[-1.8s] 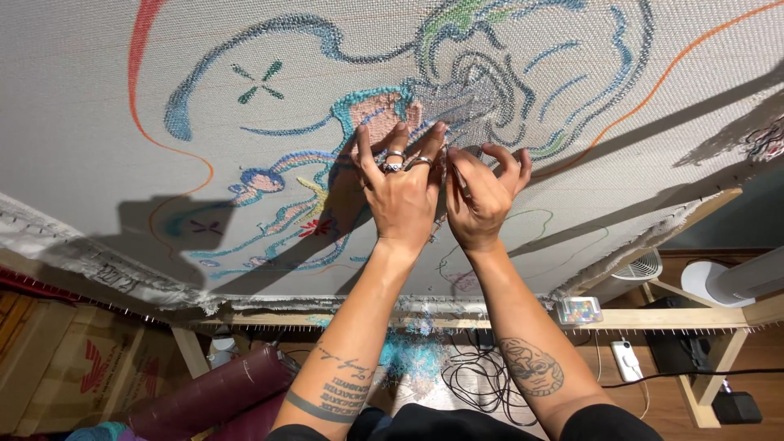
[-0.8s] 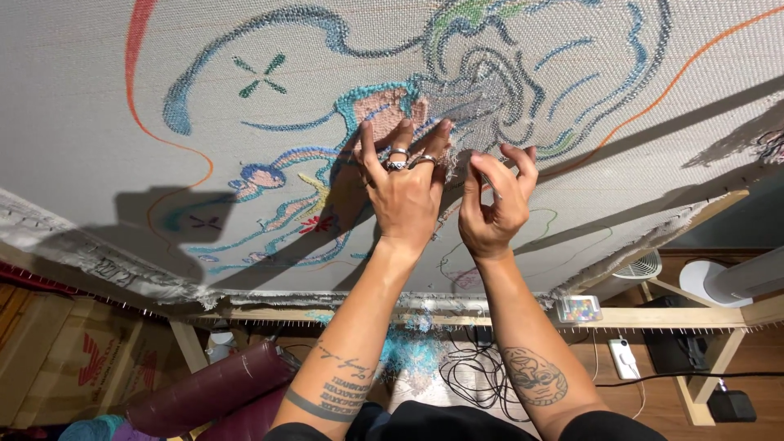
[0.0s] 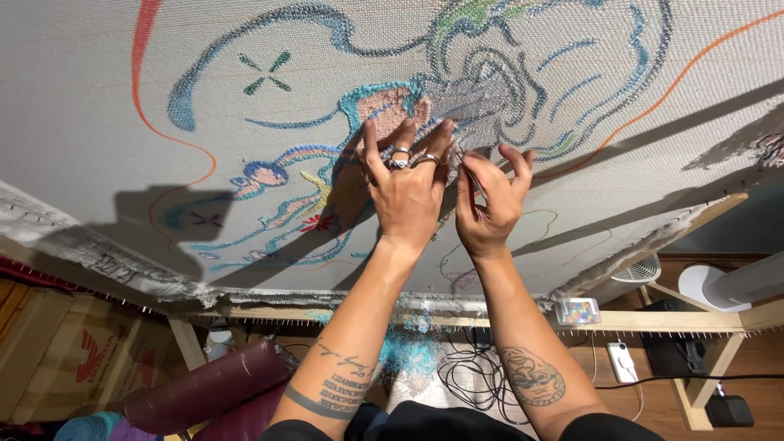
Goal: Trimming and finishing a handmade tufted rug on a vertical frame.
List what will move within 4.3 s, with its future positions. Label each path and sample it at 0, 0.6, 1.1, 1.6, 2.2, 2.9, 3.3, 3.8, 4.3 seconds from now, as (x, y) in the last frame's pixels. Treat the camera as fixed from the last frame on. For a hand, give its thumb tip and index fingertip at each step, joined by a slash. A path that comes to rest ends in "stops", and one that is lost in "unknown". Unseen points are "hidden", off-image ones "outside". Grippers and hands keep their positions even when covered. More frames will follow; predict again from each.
metal tweezers: (473, 179) (482, 181) (467, 178) (496, 189) (474, 179) (495, 176) (475, 177) (504, 175) (480, 175)
left hand: (439, 171)/(454, 127) (444, 166)/(455, 126) (442, 164)/(454, 126) (438, 171)/(451, 138) (448, 165)/(444, 146) (452, 152)/(451, 151) (452, 159)/(448, 151) (453, 147)/(446, 147) (448, 170)/(443, 169)
right hand: (461, 165)/(462, 157) (468, 171)/(471, 163) (454, 158)/(455, 150) (475, 180)/(478, 173) (462, 157)/(464, 147) (473, 163)/(480, 153) (462, 159)/(463, 151) (484, 162)/(488, 153) (465, 167)/(468, 157)

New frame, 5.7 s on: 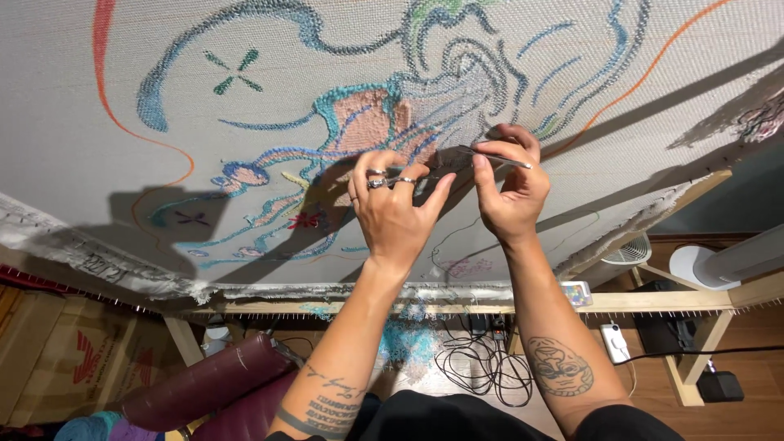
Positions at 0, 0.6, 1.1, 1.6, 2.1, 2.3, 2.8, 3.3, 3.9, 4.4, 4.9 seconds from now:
metal tweezers: (500, 158) (527, 163) (546, 171) (565, 184) (479, 178) (453, 176) (445, 159) (442, 149) (439, 151) (438, 149) (441, 156)
left hand: (453, 178)/(426, 171) (446, 169)/(433, 168) (456, 178)/(439, 182) (443, 215)/(435, 207) (430, 190)/(420, 172) (411, 144)/(411, 112) (421, 128)/(421, 97) (421, 145)/(421, 102) (419, 144)/(424, 97) stops
right hand: (475, 154)/(477, 146) (504, 164)/(509, 155) (528, 174)/(532, 165) (547, 183)/(552, 177) (462, 173)/(464, 163) (435, 159)/(435, 147) (427, 142)/(429, 135) (427, 133)/(434, 127) (424, 133)/(426, 127) (423, 134)/(423, 129) (426, 138)/(428, 134)

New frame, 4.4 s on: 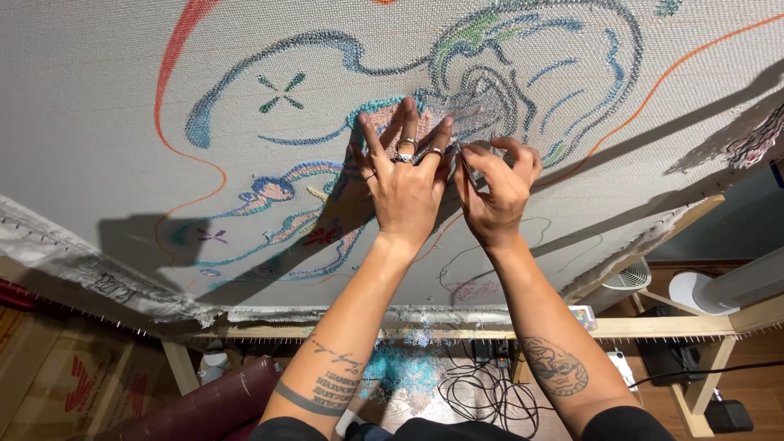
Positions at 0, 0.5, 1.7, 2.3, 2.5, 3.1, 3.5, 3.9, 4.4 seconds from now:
left hand: (450, 162)/(456, 123) (448, 167)/(456, 121) (439, 173)/(455, 122) (442, 173)/(456, 123) stops

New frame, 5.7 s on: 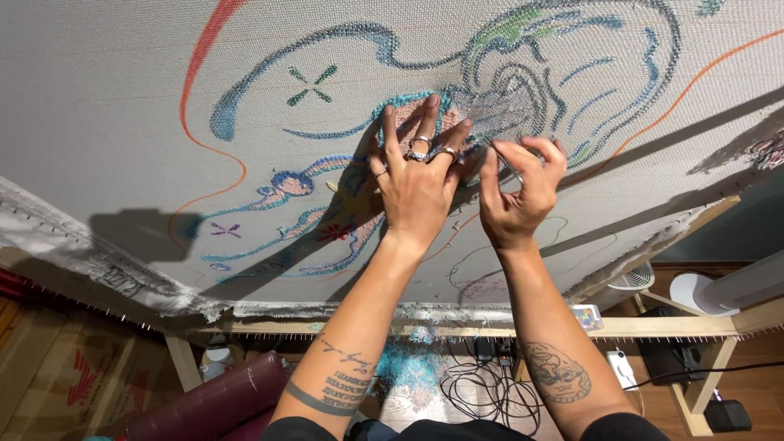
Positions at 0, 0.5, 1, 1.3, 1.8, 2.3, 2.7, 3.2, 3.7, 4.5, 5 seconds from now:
metal tweezers: (501, 165) (510, 160) (501, 164) (482, 162) (486, 164) (488, 166) (479, 164) stops
right hand: (487, 150)/(493, 142) (500, 143)/(506, 139) (488, 146)/(492, 143) (469, 143)/(472, 139) (471, 148)/(477, 143) (473, 149)/(477, 143) (463, 146)/(466, 141) (463, 146)/(468, 141) (461, 145)/(468, 141) (468, 143)/(471, 143) (468, 143)/(469, 141)

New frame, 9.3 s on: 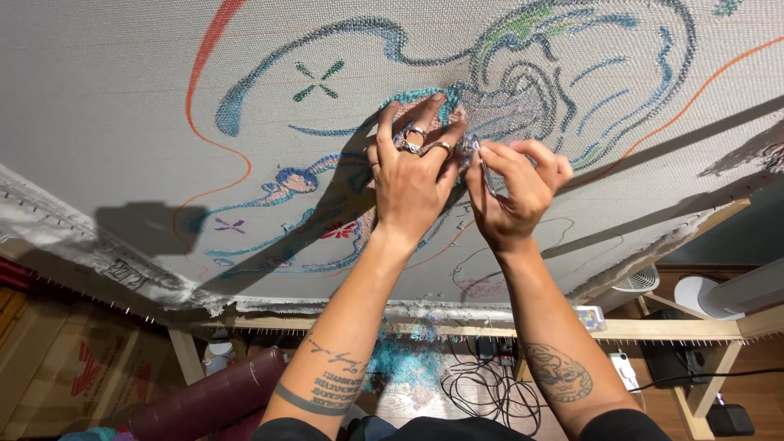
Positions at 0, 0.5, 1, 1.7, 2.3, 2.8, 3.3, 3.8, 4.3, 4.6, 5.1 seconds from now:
metal tweezers: (485, 170) (475, 170) (479, 173) (476, 167) (487, 171) (503, 177) (512, 170) (479, 166) (489, 170) (483, 171) (495, 174)
left hand: (452, 160)/(465, 127) (451, 159)/(464, 128) (454, 159)/(464, 129) (453, 162)/(465, 130) (454, 161)/(467, 133) (463, 144)/(463, 148) (461, 152)/(457, 150) (452, 196)/(448, 186) (463, 172)/(454, 166) (461, 164)/(453, 156) (461, 147)/(457, 149)
right hand: (473, 151)/(474, 151) (462, 152)/(466, 151) (467, 153)/(469, 153) (463, 151)/(466, 149) (475, 151)/(476, 152) (490, 183)/(493, 180) (499, 166)/(503, 155) (466, 152)/(466, 144) (476, 159)/(480, 153) (466, 155)/(468, 149) (482, 166)/(485, 155)

